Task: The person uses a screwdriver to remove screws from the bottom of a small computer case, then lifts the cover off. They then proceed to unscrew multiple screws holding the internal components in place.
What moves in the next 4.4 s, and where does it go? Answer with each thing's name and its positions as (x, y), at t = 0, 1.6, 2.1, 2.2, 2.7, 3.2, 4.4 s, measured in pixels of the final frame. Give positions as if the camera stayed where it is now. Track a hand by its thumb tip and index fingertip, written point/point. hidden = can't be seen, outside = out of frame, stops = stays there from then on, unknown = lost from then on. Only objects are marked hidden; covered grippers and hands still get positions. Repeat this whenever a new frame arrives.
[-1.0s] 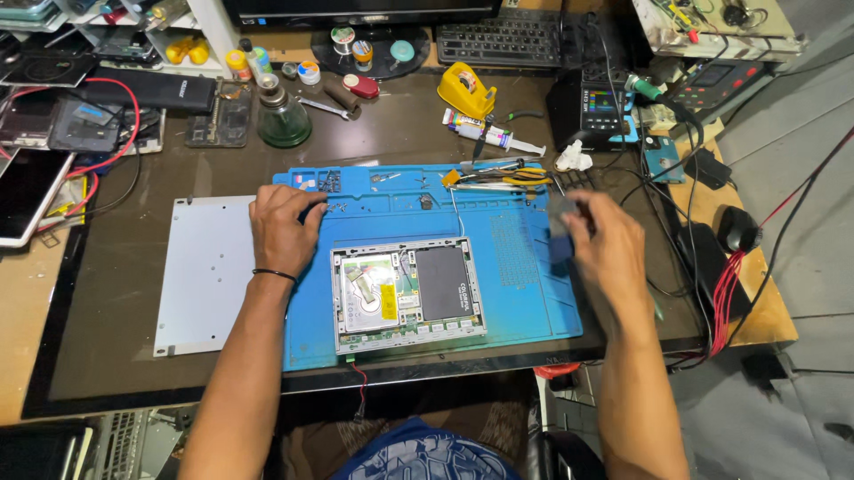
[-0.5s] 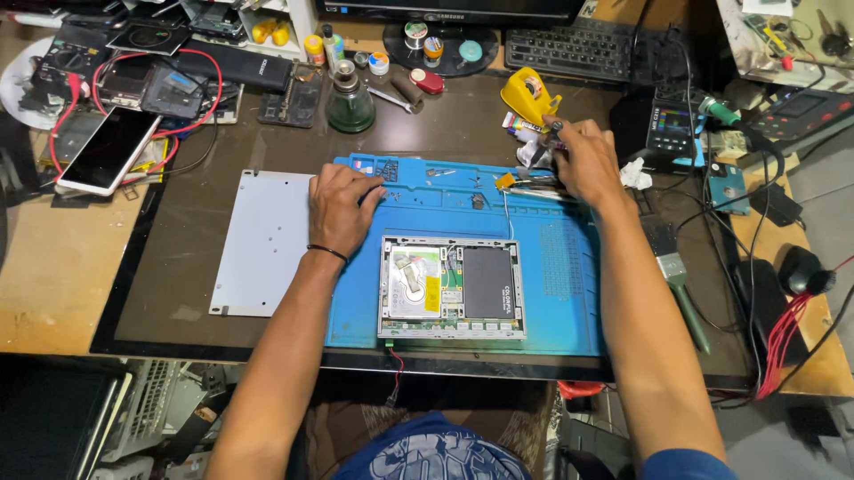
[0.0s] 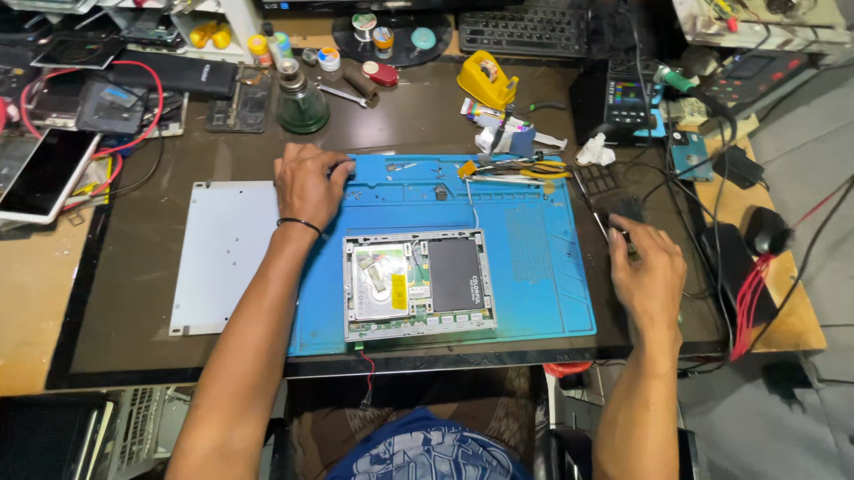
right hand: (616, 240)/(610, 226) (569, 278)/(564, 268) (568, 279)/(563, 270) (570, 279)/(564, 270) (558, 270)/(555, 261) (470, 312)/(457, 229) (468, 335)/(481, 312)

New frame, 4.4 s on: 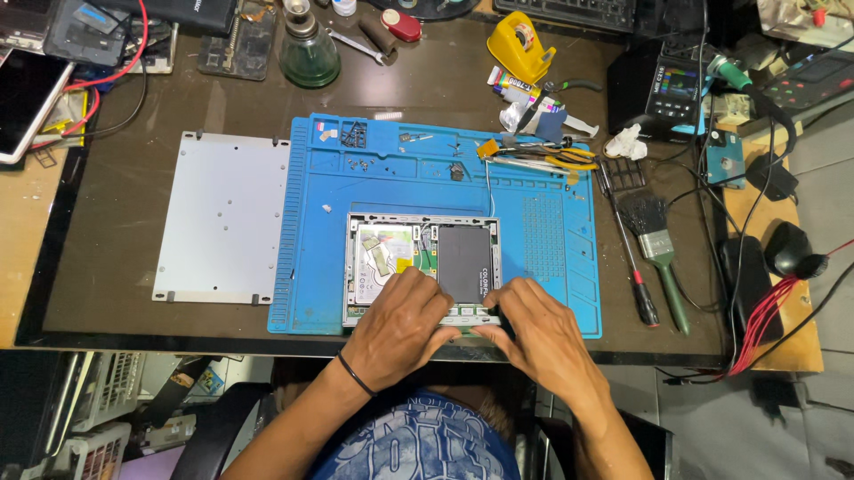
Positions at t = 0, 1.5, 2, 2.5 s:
left hand: (461, 336)/(444, 315) (451, 301)/(445, 257) (433, 264)/(442, 249) (415, 259)/(435, 247)
right hand: (476, 337)/(492, 314) (466, 314)/(473, 259) (470, 266)/(474, 258) (497, 233)/(493, 226)

